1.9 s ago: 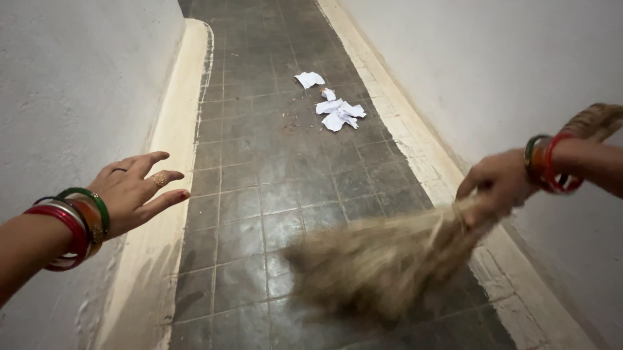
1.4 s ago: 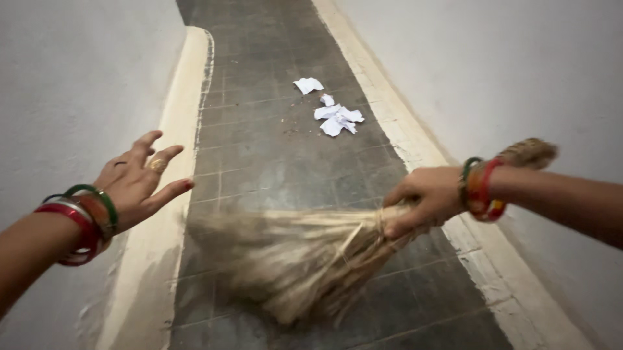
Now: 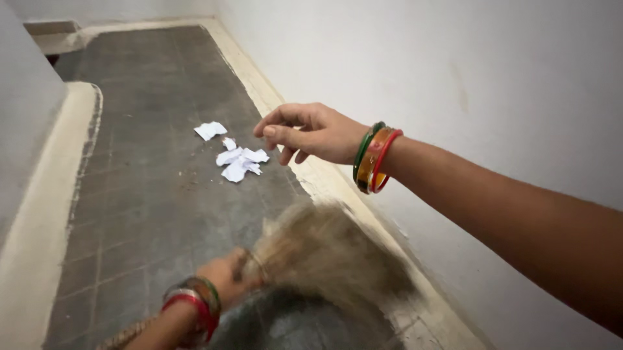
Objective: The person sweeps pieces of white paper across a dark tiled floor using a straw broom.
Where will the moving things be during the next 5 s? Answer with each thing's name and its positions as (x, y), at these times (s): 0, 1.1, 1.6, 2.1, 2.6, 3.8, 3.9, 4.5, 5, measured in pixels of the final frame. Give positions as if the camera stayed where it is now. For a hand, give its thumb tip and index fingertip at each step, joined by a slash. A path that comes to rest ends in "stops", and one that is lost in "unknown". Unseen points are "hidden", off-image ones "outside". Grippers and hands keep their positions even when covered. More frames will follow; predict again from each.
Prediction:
straw broom: (287, 262) (269, 224) (250, 191) (254, 208) (271, 221) (293, 255) (291, 246) (258, 191) (271, 194)
left hand: (265, 280)/(247, 262) (266, 230)/(263, 228) (257, 203)/(244, 205) (253, 233)/(231, 234) (264, 239)/(242, 239) (273, 259)/(269, 259) (270, 253)/(259, 250) (255, 212)/(235, 217) (263, 218)/(242, 216)
right hand: (267, 131)/(258, 136) (242, 84)/(226, 91) (258, 108)/(248, 117) (278, 121)/(268, 129) (284, 139)/(274, 145) (299, 144)/(288, 146) (299, 146)/(289, 147) (301, 143)/(289, 145) (307, 138)/(292, 141)

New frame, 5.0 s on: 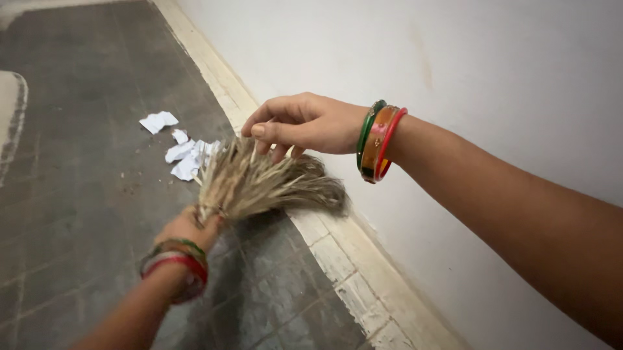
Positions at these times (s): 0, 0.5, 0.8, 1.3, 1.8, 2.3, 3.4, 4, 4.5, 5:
straw broom: (234, 192) (252, 225) (269, 272) (256, 218) (211, 191) (177, 73) (270, 162) (51, 273) outside (72, 332)
left hand: (226, 220)/(203, 219) (225, 238)/(207, 243) (240, 298)/(231, 281) (243, 244)/(229, 237) (215, 207)/(199, 208) (177, 101)/(169, 102) (101, 253)/(96, 226) outside outside outside
right hand: (256, 133)/(243, 135) (256, 143)/(245, 146) (248, 143)/(235, 142) (245, 178)/(234, 170) (255, 184)/(247, 165) (178, 153)/(201, 132) (277, 190)/(286, 177) (110, 295)/(121, 252) (147, 330)/(150, 300) (123, 290)/(121, 258)

